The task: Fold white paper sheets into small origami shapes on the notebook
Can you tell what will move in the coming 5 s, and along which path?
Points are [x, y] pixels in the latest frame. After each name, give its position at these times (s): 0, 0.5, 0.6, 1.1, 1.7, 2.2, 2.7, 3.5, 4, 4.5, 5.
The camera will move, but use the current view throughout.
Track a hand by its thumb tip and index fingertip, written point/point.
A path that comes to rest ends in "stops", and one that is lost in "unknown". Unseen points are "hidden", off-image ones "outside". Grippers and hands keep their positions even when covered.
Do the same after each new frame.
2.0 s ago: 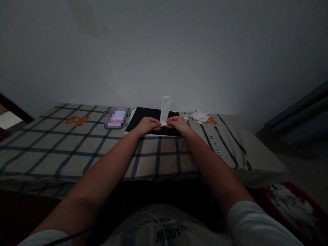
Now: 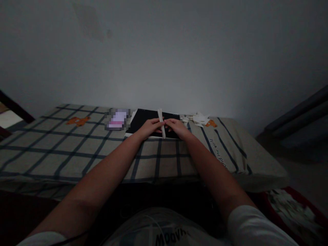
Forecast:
left hand: [165, 123]/[166, 121] [163, 120]/[161, 120] [162, 121]/[160, 120] [160, 120]/[156, 113] [158, 120]/[158, 116] [160, 123]/[159, 122] [159, 117]/[157, 117] [161, 124]/[161, 121] [160, 118]/[160, 121] [162, 121]/[161, 123] [160, 119]/[161, 118]
right hand: [164, 122]/[164, 123] [167, 118]/[170, 121] [167, 118]/[170, 120] [167, 120]/[170, 119] [168, 122]/[167, 116] [168, 122]/[166, 118] [165, 121]/[166, 125] [167, 123]/[166, 121] [165, 125]/[165, 124] [166, 121]/[166, 122] [167, 120]/[167, 122]

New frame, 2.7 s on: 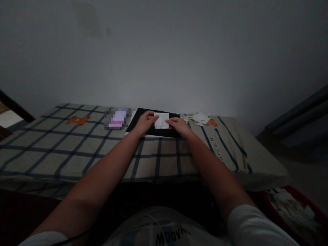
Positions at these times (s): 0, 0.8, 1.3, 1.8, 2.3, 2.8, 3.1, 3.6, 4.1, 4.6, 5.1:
white paper sheet: [162, 120] [163, 119] [162, 122] [164, 125] [165, 124] [165, 124] [163, 125] [164, 126] [163, 129] [159, 124] [162, 129]
left hand: [159, 116]/[157, 116] [161, 123]/[161, 120] [160, 117]/[160, 120] [162, 120]/[161, 123] [160, 118]/[161, 118] [158, 118]/[160, 118] [160, 119]/[160, 120] [162, 121]/[160, 121] [162, 123]/[161, 124] [158, 118]/[156, 119] [161, 123]/[160, 123]

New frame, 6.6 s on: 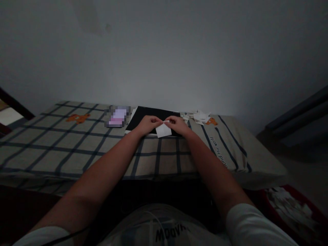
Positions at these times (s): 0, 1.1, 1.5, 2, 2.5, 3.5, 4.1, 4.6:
white paper sheet: [163, 130] [165, 130] [165, 130] [166, 128] [166, 128] [162, 132] [158, 125] [161, 125]
left hand: [163, 123]/[162, 124] [162, 124]/[162, 124] [161, 123]/[162, 123] [160, 123]/[160, 123] [163, 122]/[162, 122] [161, 124]/[162, 125] [157, 118]/[157, 119] [159, 118]/[159, 119]

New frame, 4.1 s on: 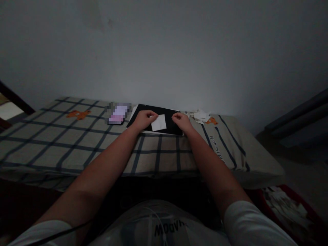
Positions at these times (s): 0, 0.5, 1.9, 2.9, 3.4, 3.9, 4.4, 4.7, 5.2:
white paper sheet: [159, 123] [162, 123] [165, 117] [165, 111] [161, 112] [163, 117] stops
left hand: [158, 117]/[158, 118] [160, 116]/[160, 117] [158, 115]/[158, 112] [157, 114]/[157, 116] [155, 111]/[154, 113] [158, 114]/[157, 115] stops
right hand: [171, 118]/[171, 119] [167, 119]/[168, 121] [171, 117]/[172, 120] [173, 109]/[170, 118] [168, 120]/[168, 121] stops

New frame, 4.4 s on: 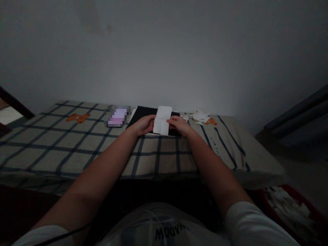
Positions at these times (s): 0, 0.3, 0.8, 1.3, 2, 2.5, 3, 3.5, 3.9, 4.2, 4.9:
left hand: [158, 117]/[163, 119] [158, 117]/[160, 118] [158, 115]/[161, 115] [157, 116]/[155, 112] [154, 114]/[153, 112] [152, 117]/[150, 115] stops
right hand: [166, 121]/[169, 123] [166, 121]/[168, 122] [167, 120]/[169, 122] [171, 118]/[171, 116] [171, 116]/[169, 112] [172, 118]/[174, 117] [171, 119]/[173, 119] [172, 119]/[173, 119] [172, 118]/[173, 119] [172, 117]/[175, 119] [173, 117]/[175, 116]

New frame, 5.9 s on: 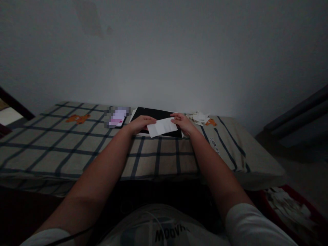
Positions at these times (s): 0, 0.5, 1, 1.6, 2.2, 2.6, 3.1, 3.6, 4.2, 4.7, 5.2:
white paper sheet: [162, 127] [162, 129] [162, 131] [163, 133] [161, 128] [162, 126] [165, 131] [161, 122] [162, 123] [163, 120] [160, 115]
left hand: [155, 123]/[157, 122] [156, 125]/[157, 125] [156, 126]/[156, 126] [159, 125]/[159, 126] [155, 122]/[156, 122] [154, 121]/[157, 120] [157, 121]/[160, 126] [159, 120]/[159, 121] [158, 118]/[158, 119] [158, 119]/[156, 120] [156, 116]/[153, 119]
right hand: [171, 121]/[171, 116] [169, 122]/[169, 123] [170, 123]/[172, 125] [165, 126]/[165, 127] [171, 122]/[170, 123] [173, 120]/[171, 120] [170, 120]/[169, 121] [170, 117]/[169, 118] [169, 116]/[170, 119] stops

